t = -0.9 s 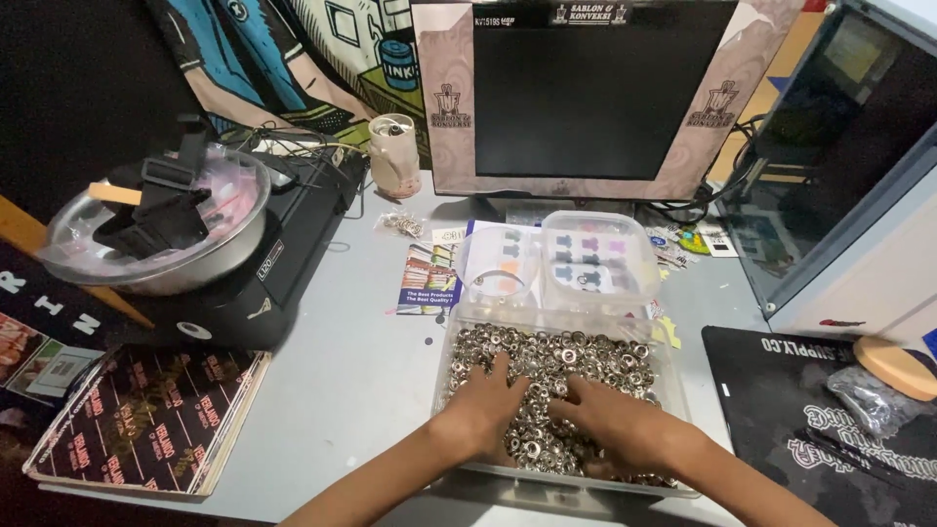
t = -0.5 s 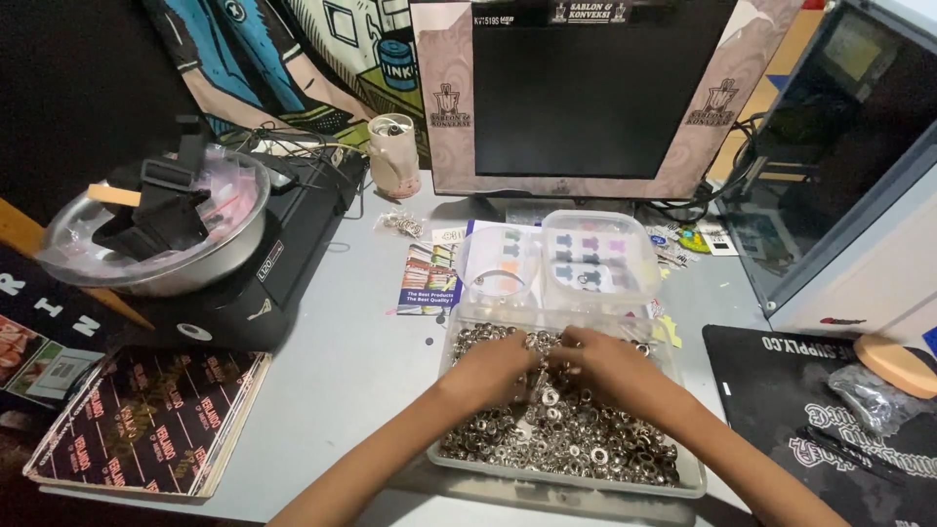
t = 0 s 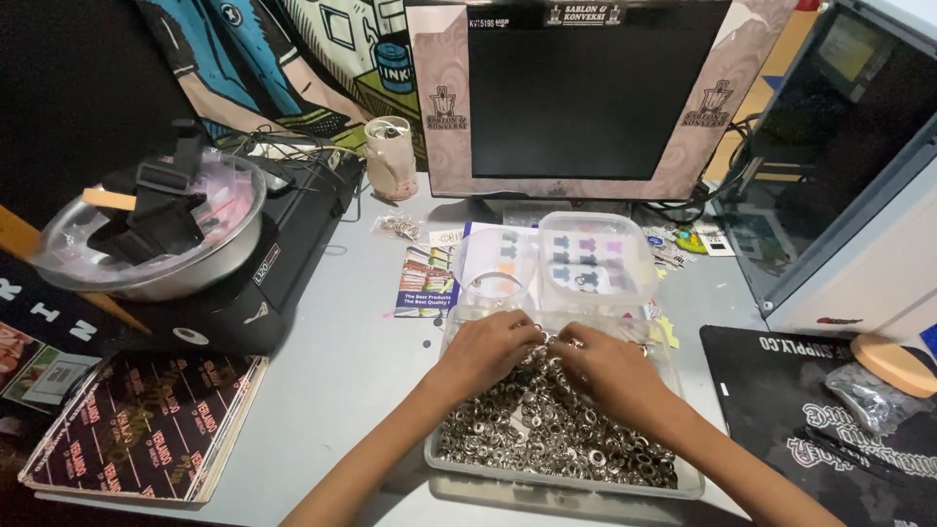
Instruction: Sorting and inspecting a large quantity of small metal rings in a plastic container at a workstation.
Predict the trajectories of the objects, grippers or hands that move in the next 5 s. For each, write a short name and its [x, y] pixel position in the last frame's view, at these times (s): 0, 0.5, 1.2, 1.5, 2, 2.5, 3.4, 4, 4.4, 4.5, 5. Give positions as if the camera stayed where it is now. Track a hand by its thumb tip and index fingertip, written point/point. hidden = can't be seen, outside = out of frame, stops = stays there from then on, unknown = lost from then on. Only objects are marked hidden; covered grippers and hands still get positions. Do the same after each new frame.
small silver metal ring: [548, 338] [539, 342] [546, 343] [577, 308] [579, 282] hidden hidden hidden hidden hidden hidden
small silver metal ring: hidden hidden hidden hidden hidden [545, 339] [580, 279] hidden hidden hidden hidden
left hand: [525, 348]/[536, 342] [525, 345]/[531, 333] [537, 352]/[538, 336] [530, 377]/[544, 360] [526, 370]/[535, 360] [538, 347]/[543, 338] [530, 381]/[530, 370] [522, 387]/[527, 374] [527, 384]/[534, 370] [534, 374]/[537, 365] [542, 357]/[546, 341]
right hand: [577, 373]/[555, 360] [555, 362]/[550, 353] [554, 347]/[549, 341] [585, 317]/[582, 312] [579, 323]/[572, 306] [560, 356]/[546, 343] [582, 322]/[576, 285] [560, 355]/[554, 341] [545, 395]/[549, 394] [542, 390]/[544, 386] [560, 364]/[550, 351]

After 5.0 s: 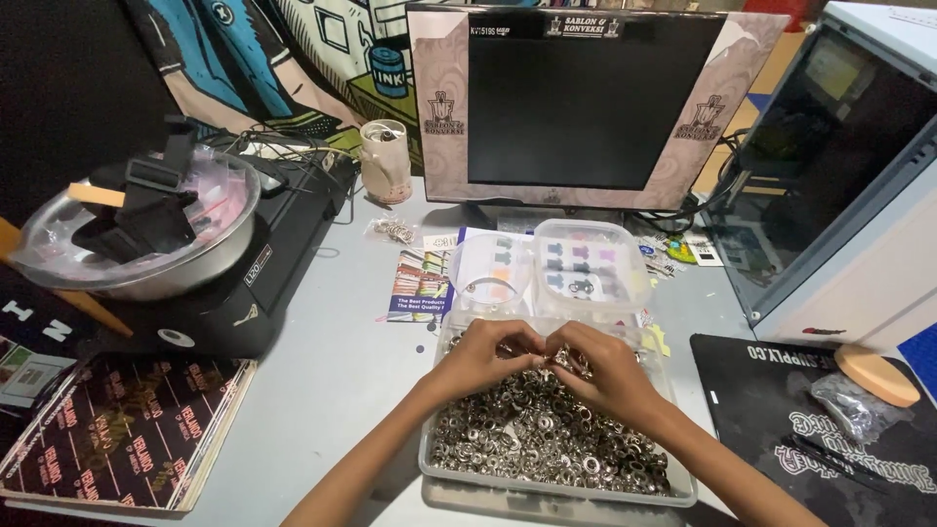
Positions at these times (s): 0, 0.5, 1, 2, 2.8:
small silver metal ring: [546, 359] [546, 354] [579, 290] hidden hidden
left hand: [540, 363]/[544, 348] [538, 362]/[538, 353] [530, 376]/[534, 358] [528, 468]/[505, 392] [531, 374]/[537, 340]
right hand: [557, 370]/[548, 357] [562, 361]/[548, 354] [576, 339]/[577, 291] [555, 428]/[561, 387] [557, 354]/[546, 343]

